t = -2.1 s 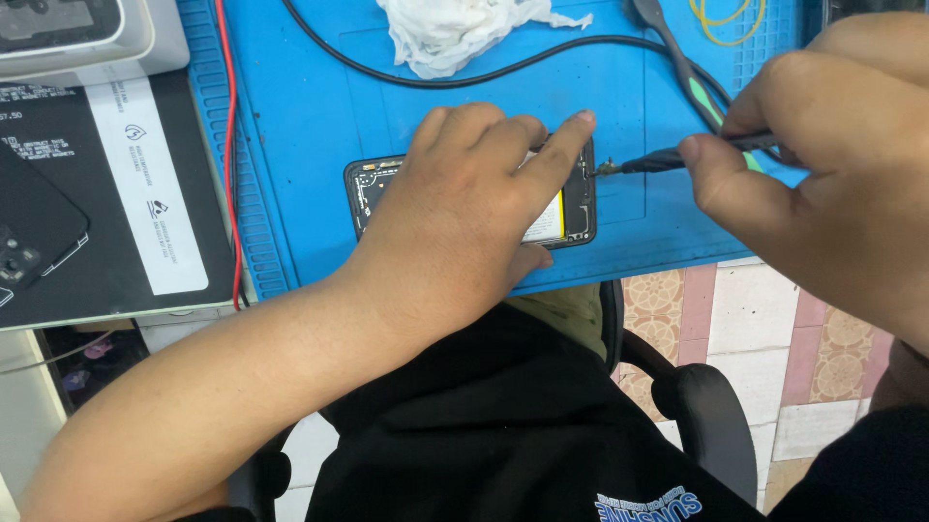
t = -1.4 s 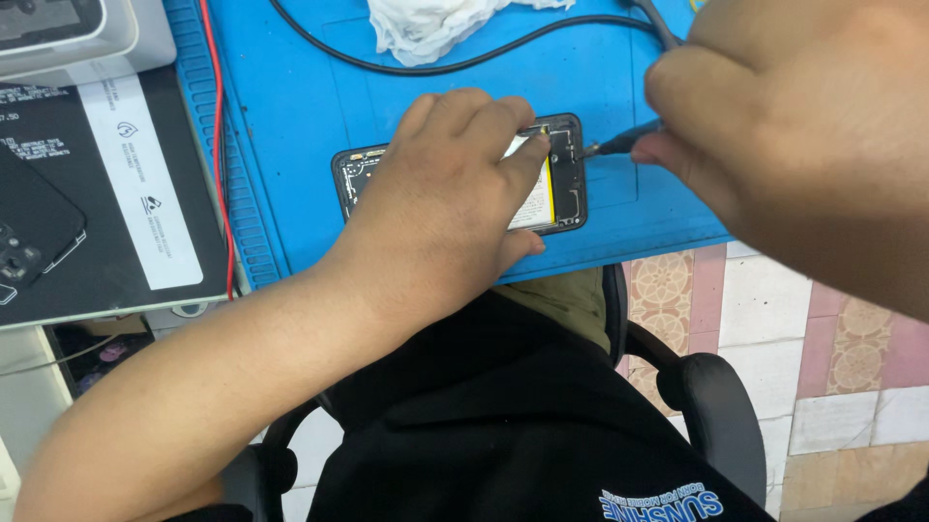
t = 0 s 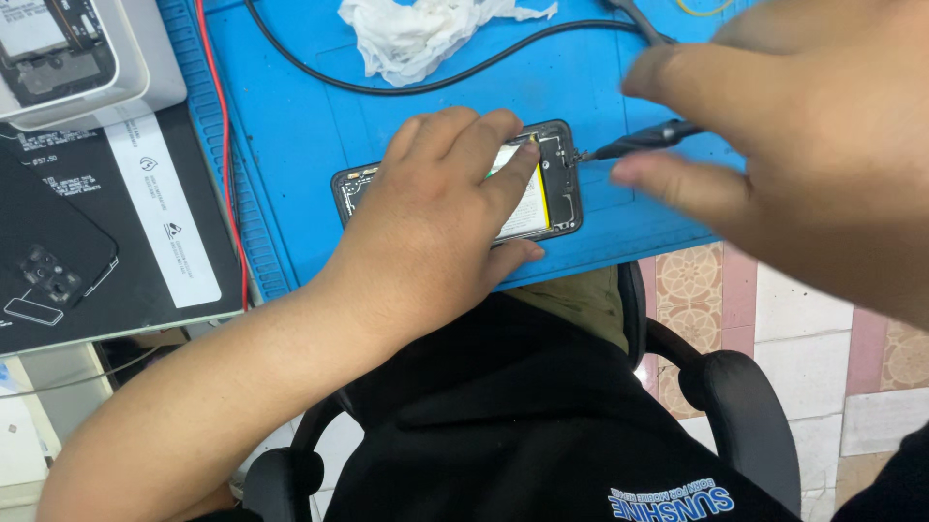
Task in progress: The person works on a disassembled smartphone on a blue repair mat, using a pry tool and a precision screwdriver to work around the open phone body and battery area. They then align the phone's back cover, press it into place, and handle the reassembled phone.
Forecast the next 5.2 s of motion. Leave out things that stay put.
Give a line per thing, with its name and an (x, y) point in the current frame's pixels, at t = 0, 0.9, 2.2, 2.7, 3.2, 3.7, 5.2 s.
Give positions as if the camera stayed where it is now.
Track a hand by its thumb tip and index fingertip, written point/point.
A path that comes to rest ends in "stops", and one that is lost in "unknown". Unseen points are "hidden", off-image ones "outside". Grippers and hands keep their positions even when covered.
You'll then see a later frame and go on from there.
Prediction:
metal precision screwdriver: (668, 133) (726, 148) hidden (588, 184) (598, 179) (610, 174) (726, 167)
left hand: (530, 260)/(535, 152) (590, 199)/(597, 157) (551, 259)/(560, 151) (547, 260)/(556, 159) (544, 252)/(550, 165) (542, 260)/(552, 156) (581, 246)/(589, 128)
right hand: (649, 171)/(640, 96) (725, 151)/(733, 127) (658, 225)/(656, 188) (667, 200)/(662, 146) (639, 197)/(611, 155) (610, 179)/(585, 100) (715, 183)/(730, 146)

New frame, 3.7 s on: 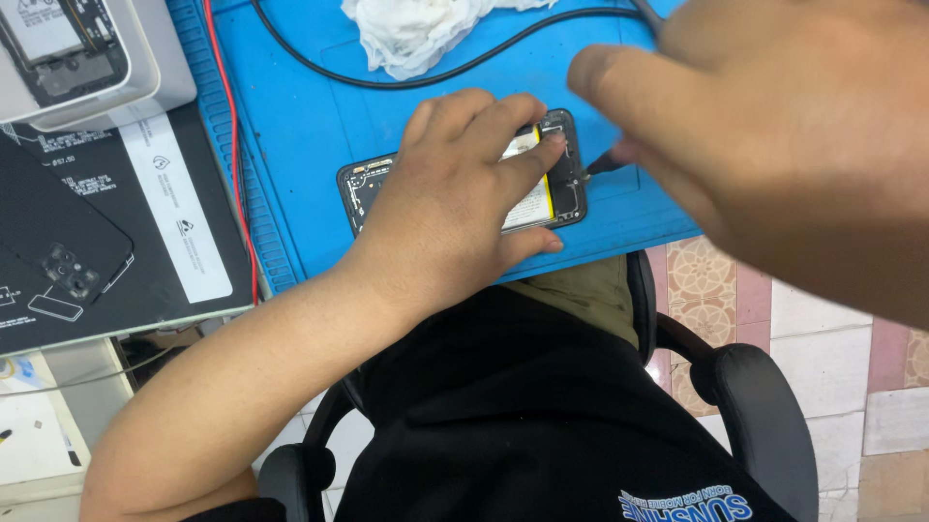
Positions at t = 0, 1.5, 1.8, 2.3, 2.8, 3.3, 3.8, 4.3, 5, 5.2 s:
metal precision screwdriver: (613, 160) (733, 152) (691, 193) (599, 217) (619, 211) (619, 211) (619, 211) (618, 211) (719, 162) (705, 115)
left hand: (547, 251)/(555, 146) (586, 235)/(591, 115) (561, 249)/(580, 187) (552, 250)/(574, 173) (546, 250)/(571, 170) (537, 264)/(572, 174) (509, 292)/(558, 168) (528, 288)/(561, 166) (570, 189)/(577, 167) (562, 209)/(541, 98)
right hand: (614, 165)/(586, 86) (721, 168)/(737, 131) (689, 213)/(702, 182) (658, 264)/(703, 235) (640, 252)/(704, 209) (704, 233)/(626, 210) (669, 234)/(596, 174) (681, 234)/(650, 196) (725, 174)/(739, 138) (703, 131)/(723, 92)

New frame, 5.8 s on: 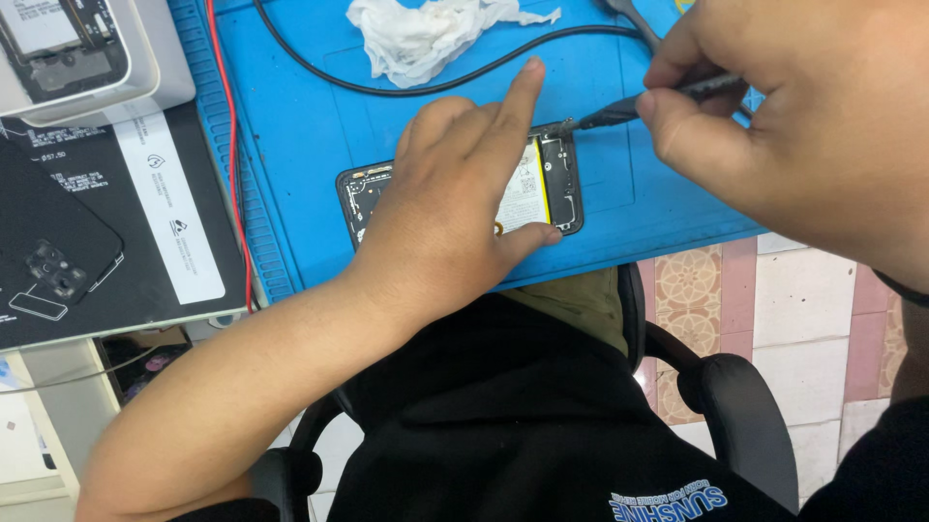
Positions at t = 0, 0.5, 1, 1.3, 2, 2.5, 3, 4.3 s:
metal precision screwdriver: (660, 101) (629, 102) (600, 102) (584, 102) (678, 72) (702, 113) (703, 186) (655, 193)
left hand: (551, 244)/(539, 63) (546, 240)/(529, 59) (555, 236)/(527, 47) (550, 236)/(528, 58) (547, 203)/(535, 93) (539, 167)/(534, 132) (543, 205)/(540, 146) (538, 253)/(555, 196)
right hand: (653, 104)/(669, 73) (579, 196)/(540, 140) (540, 101)/(551, 43) (587, 69)/(595, 34) (676, 105)/(670, 70) (717, 99)/(722, 90) (730, 171)/(732, 179) (654, 200)/(686, 161)

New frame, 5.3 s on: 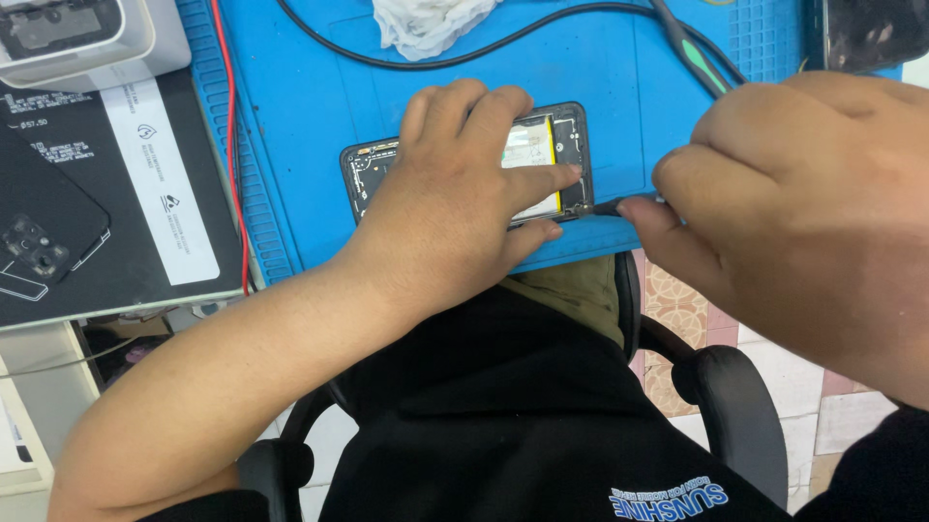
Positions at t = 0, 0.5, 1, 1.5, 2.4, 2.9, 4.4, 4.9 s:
metal precision screwdriver: (624, 206) (610, 208) (596, 209) (590, 217) (719, 168) (728, 160) outside outside
crumpled white tissue: (431, 20) (431, 20) (431, 20) (431, 20) (431, 20) (431, 20) (317, 29) (303, 35)
left hand: (549, 239)/(572, 177) (544, 249)/(569, 179) (543, 244)/(566, 174) (544, 246)/(572, 175) (575, 215)/(568, 172) (591, 184)/(597, 148) (303, 147)/(282, 55) (341, 164)/(303, 107)
right hand: (649, 227)/(708, 215) (668, 238)/(671, 217) (633, 225)/(604, 156) (646, 225)/(616, 151) (731, 178)/(741, 153) (710, 182)/(740, 144) (589, 69)/(585, 36) (540, 64)/(523, 37)

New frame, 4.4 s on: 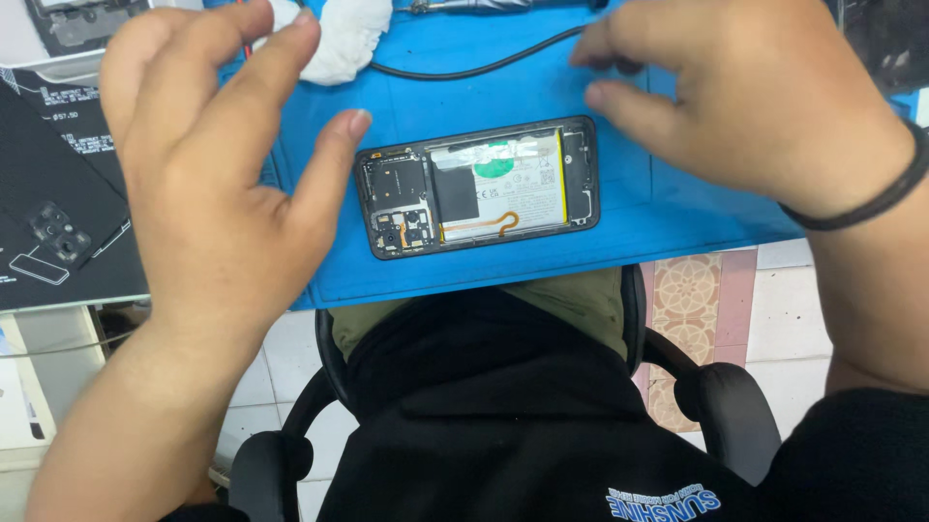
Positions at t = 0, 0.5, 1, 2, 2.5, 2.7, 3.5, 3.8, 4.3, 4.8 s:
black smartphone with open back: (478, 187) (478, 187) (478, 187) (480, 191) (559, 108) (399, 61) (178, 122) (201, 147) (217, 146) (302, 108)
metal precision screwdriver: (486, 3) (486, 3) (486, 3) (486, 3) (486, 3) (486, 3) (498, 7) (488, 18) (532, 175) outside
left hand: (318, 149)/(302, 62) (353, 166)/(319, 111) (347, 205)/(300, 145) (431, 295)/(383, 223) (502, 195)/(490, 145) (412, 83)/(414, 24) (158, 145)/(194, 130) (191, 173)/(221, 153) (206, 164)/(231, 133) (327, 135)/(297, 63)
right hand: (600, 83)/(597, 52) (552, 76)/(536, 50) (475, 38)/(473, 5) (555, 262)/(523, 120) (684, 120)/(595, 146) (617, 185)/(581, 146) (555, 65)/(540, 33) (541, 27)/(523, 12) (559, 187)/(550, 156) (538, 45)/(528, 8)

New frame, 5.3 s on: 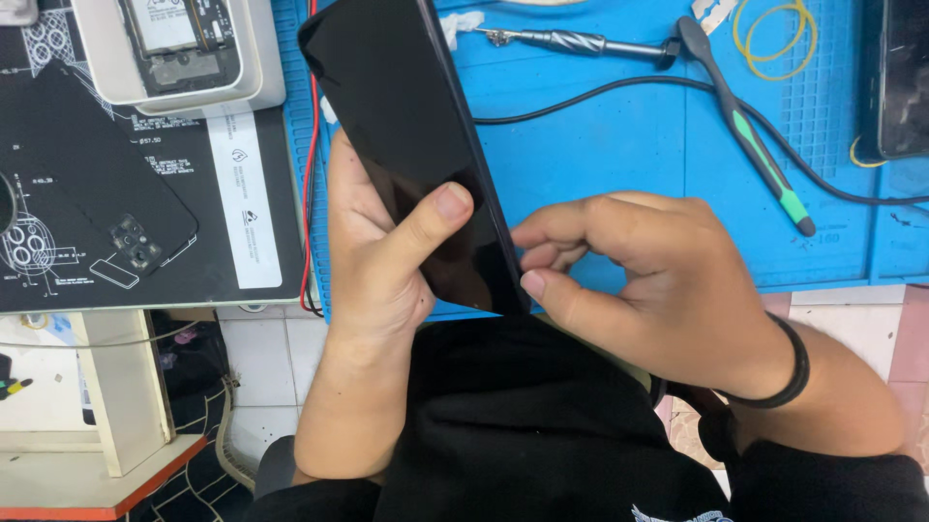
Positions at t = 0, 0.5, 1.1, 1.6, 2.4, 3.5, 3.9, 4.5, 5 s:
black smartphone with open back: (414, 152) (440, 154) (474, 154) (562, 235) (574, 191) (460, 249) (447, 268) (434, 266) (423, 269)
left hand: (459, 192)/(412, 114) (505, 222)/(434, 135) (522, 224)/(456, 127) (527, 275)/(529, 222) (504, 241)/(388, 131) (453, 296)/(453, 140) (431, 330)/(446, 180) (431, 342)/(450, 186) (415, 345)/(441, 183)
right hand: (532, 283)/(526, 235) (547, 268)/(553, 240) (577, 268)/(576, 200) (654, 277)/(660, 183) (654, 258)/(714, 242) (837, 79)/(862, 55) (804, 23)/outside (724, 141)/(722, 108) (764, 306)/(795, 246)

